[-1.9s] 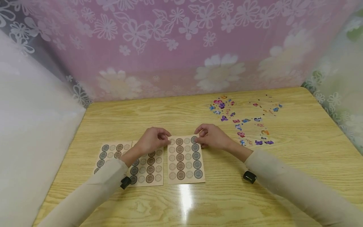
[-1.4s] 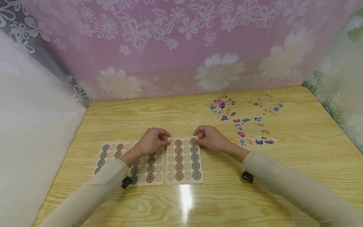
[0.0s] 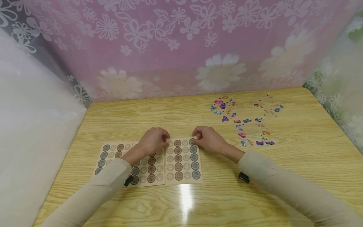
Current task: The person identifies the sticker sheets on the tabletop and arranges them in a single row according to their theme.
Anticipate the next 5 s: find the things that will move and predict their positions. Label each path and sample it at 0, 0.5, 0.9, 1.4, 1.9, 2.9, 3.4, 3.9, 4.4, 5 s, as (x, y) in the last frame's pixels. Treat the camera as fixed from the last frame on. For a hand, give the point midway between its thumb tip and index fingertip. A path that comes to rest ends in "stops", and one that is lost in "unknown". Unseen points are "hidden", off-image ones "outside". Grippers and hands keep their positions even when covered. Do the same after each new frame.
left hand: (173, 141) (173, 141) (175, 140) (175, 134) (184, 128) (218, 129) (235, 128) (239, 123) stops
right hand: (196, 139) (196, 139) (196, 139) (197, 135) (210, 128) (255, 123) (263, 120) stops

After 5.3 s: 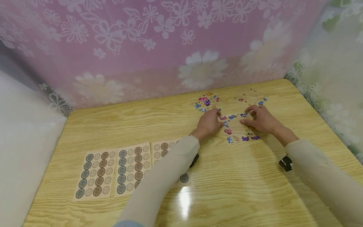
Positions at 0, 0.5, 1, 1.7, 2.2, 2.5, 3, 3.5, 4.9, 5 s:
clear sticker sheet with ponies around the border: (240, 127) (240, 127) (240, 128) (240, 132) (227, 138) (221, 143) (212, 151) (209, 155) stops
left hand: (225, 119) (226, 119) (226, 118) (226, 118) (214, 122) (208, 128) (199, 136) (196, 141) (195, 144) (195, 144)
right hand: (246, 116) (246, 116) (246, 116) (249, 115) (239, 121) (233, 125) (225, 133) (221, 138) stops

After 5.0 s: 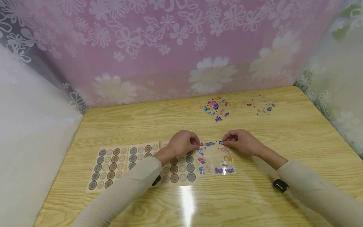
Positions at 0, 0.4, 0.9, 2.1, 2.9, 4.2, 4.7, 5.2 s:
left hand: (203, 145) (202, 145) (202, 145) (203, 114) (205, 106) (208, 108) (208, 107) (207, 105)
right hand: (227, 143) (227, 143) (227, 143) (235, 114) (231, 99) (222, 99) stops

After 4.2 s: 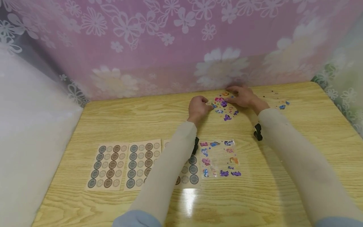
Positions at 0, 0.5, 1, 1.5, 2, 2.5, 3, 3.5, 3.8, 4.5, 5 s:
clear sticker sheet densely filled with ponies: (225, 107) (225, 107) (224, 107) (223, 108) (224, 108) (224, 110) (226, 110) (235, 113) (245, 120) (259, 141) (261, 152)
left hand: (214, 104) (214, 104) (213, 101) (213, 100) (213, 101) (214, 102) (214, 101) (222, 103) (229, 109) (243, 127) (246, 137)
right hand: (230, 94) (229, 95) (228, 95) (230, 97) (230, 98) (232, 98) (235, 95) (245, 97) (256, 103) (272, 123) (274, 136)

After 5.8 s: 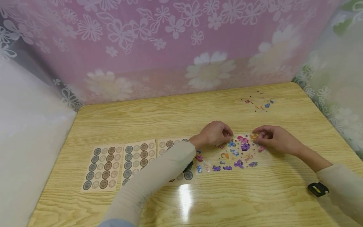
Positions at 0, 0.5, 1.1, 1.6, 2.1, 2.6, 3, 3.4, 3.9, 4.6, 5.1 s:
left hand: (235, 138) (235, 139) (236, 140) (236, 140) (236, 140) (235, 140) (235, 140) (235, 140) (234, 129) (240, 108) (240, 103)
right hand: (257, 136) (257, 137) (258, 138) (258, 138) (258, 138) (258, 137) (258, 138) (259, 138) (262, 130) (271, 101) (266, 92)

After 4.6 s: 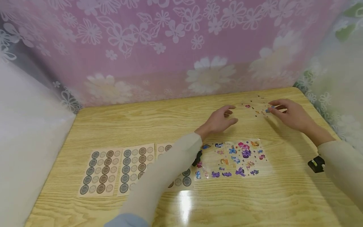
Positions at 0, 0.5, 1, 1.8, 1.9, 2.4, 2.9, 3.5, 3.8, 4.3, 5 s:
clear sticker sheet with a few small stickers: (258, 107) (258, 107) (258, 107) (250, 112) (246, 114) (235, 117) (235, 117) (235, 117) (235, 117) (237, 118) (239, 114)
left hand: (240, 113) (241, 108) (242, 108) (229, 107) (226, 107) (223, 107) (224, 109) (225, 110) (225, 110) (226, 109) (230, 100)
right hand: (272, 107) (267, 97) (259, 94) (254, 102) (251, 104) (244, 105) (245, 105) (245, 106) (245, 107) (248, 106) (257, 97)

